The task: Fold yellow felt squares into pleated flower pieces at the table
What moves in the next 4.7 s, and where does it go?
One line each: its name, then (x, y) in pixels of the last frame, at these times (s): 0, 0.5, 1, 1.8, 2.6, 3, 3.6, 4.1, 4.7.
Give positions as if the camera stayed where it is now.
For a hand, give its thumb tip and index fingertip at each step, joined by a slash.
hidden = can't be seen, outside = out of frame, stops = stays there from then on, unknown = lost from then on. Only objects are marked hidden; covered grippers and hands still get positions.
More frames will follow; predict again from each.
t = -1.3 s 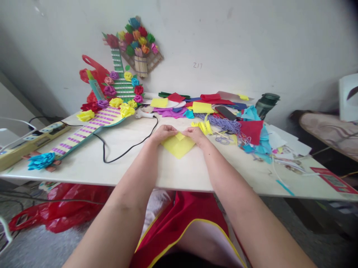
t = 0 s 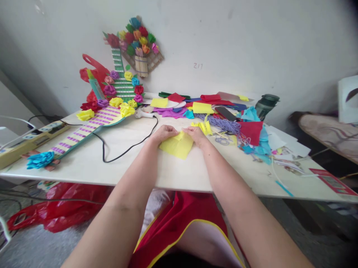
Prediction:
yellow felt square: (178, 144) (180, 136) (181, 136) (181, 137) (181, 139) (180, 140) stops
left hand: (180, 134)/(176, 135) (178, 126)/(175, 128) (180, 128)/(170, 134) (177, 125)/(169, 133) (178, 125)/(172, 131) (179, 128)/(176, 131) (177, 126)/(174, 129) stops
right hand: (182, 129)/(184, 133) (182, 129)/(181, 128) (181, 131)/(183, 128) (181, 132)/(182, 128) (178, 136)/(180, 132) (178, 136)/(179, 132) (180, 129)/(184, 134) (180, 131)/(180, 128) (181, 130)/(179, 126)

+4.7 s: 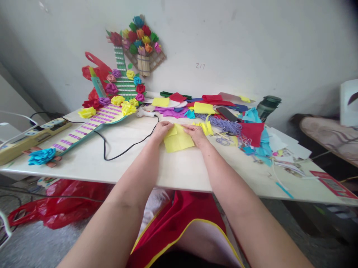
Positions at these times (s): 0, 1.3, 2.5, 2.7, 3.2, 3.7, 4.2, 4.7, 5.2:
yellow felt square: (178, 138) (179, 139) (181, 143) (180, 145) (180, 143) (180, 142) (180, 132) (184, 131) (184, 131)
left hand: (175, 125)/(173, 128) (177, 124)/(172, 129) (182, 129)/(176, 132) (182, 130)/(177, 132) (180, 128)/(174, 131) (180, 128)/(175, 131) (175, 121)/(172, 125) stops
right hand: (182, 130)/(180, 125) (185, 132)/(182, 131) (181, 131)/(183, 133) (180, 131)/(181, 134) (181, 131)/(183, 133) (182, 130)/(183, 132) (186, 124)/(185, 127) (187, 124)/(190, 127) (188, 125)/(190, 125)

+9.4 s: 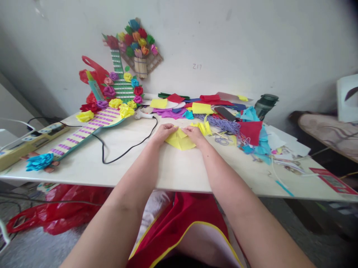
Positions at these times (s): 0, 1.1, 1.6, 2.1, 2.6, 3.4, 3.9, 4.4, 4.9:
yellow felt square: (180, 139) (180, 140) (180, 141) (179, 139) (178, 137) (176, 128) (178, 131) (180, 132) (180, 134)
left hand: (180, 129)/(175, 132) (179, 127)/(175, 131) (179, 128)/(174, 132) (177, 126)/(174, 130) (177, 125)/(173, 129) (170, 120)/(167, 124) (174, 125)/(172, 127) (178, 128)/(173, 129) (177, 128)/(172, 129)

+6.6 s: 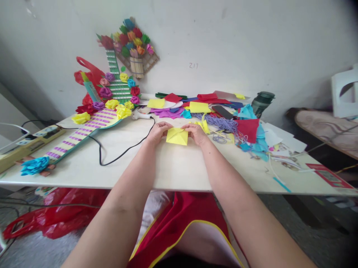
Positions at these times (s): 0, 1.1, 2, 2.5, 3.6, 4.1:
left hand: (172, 127)/(171, 128) (174, 131)/(175, 123) (178, 130)/(173, 131) stops
right hand: (186, 130)/(182, 128) (182, 130)/(184, 132) (184, 121)/(183, 131) (180, 129)/(184, 133) (179, 131)/(180, 133) (178, 132)/(181, 135)

